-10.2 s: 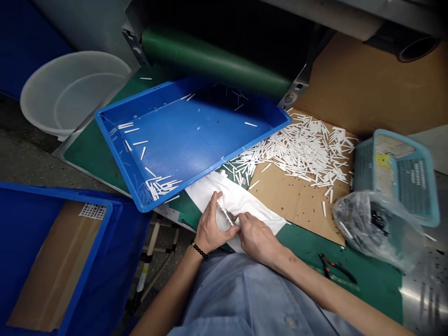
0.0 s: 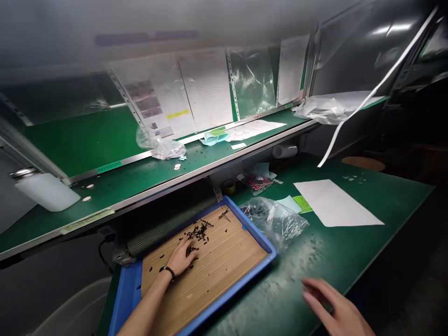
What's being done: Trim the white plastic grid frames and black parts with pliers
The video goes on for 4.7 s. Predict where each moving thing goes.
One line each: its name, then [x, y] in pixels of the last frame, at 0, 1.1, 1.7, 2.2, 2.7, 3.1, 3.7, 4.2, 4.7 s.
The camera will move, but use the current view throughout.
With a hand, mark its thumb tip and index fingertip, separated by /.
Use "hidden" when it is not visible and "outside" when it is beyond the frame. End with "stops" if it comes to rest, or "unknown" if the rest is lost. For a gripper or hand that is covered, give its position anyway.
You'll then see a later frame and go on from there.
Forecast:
handful of black plastic scraps: [199, 232] [201, 235] [194, 237] outside hidden hidden hidden hidden hidden
left hand: [195, 251]/[194, 241] [197, 253]/[196, 234] [190, 249]/[193, 238] outside [89, 335]/[102, 318] [162, 261]/[168, 259] [162, 259]/[166, 255] [173, 249]/[175, 246] [181, 246]/[181, 246]
right hand: [303, 294]/[300, 280] [210, 229]/[203, 221] [203, 234]/[196, 227] outside [201, 246]/[201, 244] [211, 245]/[208, 247] [206, 232]/[206, 229] [204, 233]/[205, 233] [201, 230]/[202, 230]

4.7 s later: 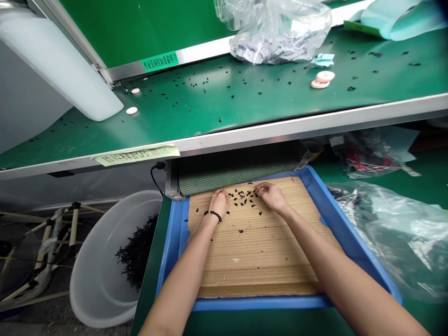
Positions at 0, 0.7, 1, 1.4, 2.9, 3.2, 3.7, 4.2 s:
left hand: [229, 199]/[230, 199] [233, 195]/[235, 196] [249, 196]/[250, 196] [248, 196]/[247, 197] [237, 196]/[241, 196] [247, 202]/[250, 202] [249, 207]/[249, 208] [227, 218]/[226, 222]
right hand: [258, 192]/[256, 190] [261, 194]/[256, 191] [259, 194]/[258, 192] [257, 195]/[260, 195] [258, 187]/[257, 188] [251, 185]/[254, 185] [248, 185]/[250, 187] [249, 200]/[251, 201]

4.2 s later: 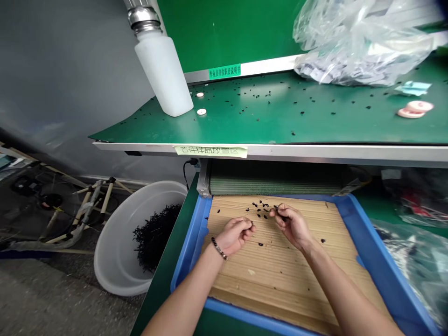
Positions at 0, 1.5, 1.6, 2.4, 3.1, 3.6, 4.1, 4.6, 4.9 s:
branched black plastic sprue: hidden hidden hidden hidden hidden hidden hidden [345, 197] [351, 209]
left hand: [253, 224]/[250, 227] [203, 215]/[209, 213] [202, 216]/[208, 214] [215, 220]/[221, 205] [222, 232]/[232, 226] [237, 216]/[243, 210] [280, 174]/[279, 169] [268, 169]/[277, 164] [277, 170]/[278, 169]
right hand: [278, 212]/[280, 214] [357, 302]/[354, 292] [356, 300]/[352, 291] [286, 228]/[280, 226] [247, 206]/[248, 205] unknown

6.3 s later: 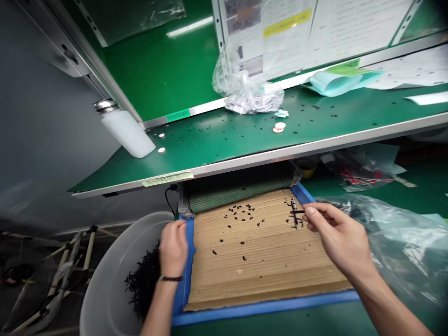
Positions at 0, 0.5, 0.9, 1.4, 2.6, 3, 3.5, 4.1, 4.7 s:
left hand: [183, 226]/[185, 222] [94, 329]/[92, 322] [205, 267]/[207, 253] [203, 255]/[208, 258] [222, 225]/[229, 217] [233, 211]/[235, 207] [234, 213]/[240, 210] [225, 226]/[233, 216] [234, 230]/[236, 213]
right hand: [308, 210]/[305, 209] [197, 276]/[194, 265] [305, 226]/[299, 218] [265, 224]/[258, 222] [269, 208]/[263, 204] [250, 210]/[247, 206] [246, 212]/[241, 209] [263, 219]/[253, 212] [258, 219]/[249, 209]

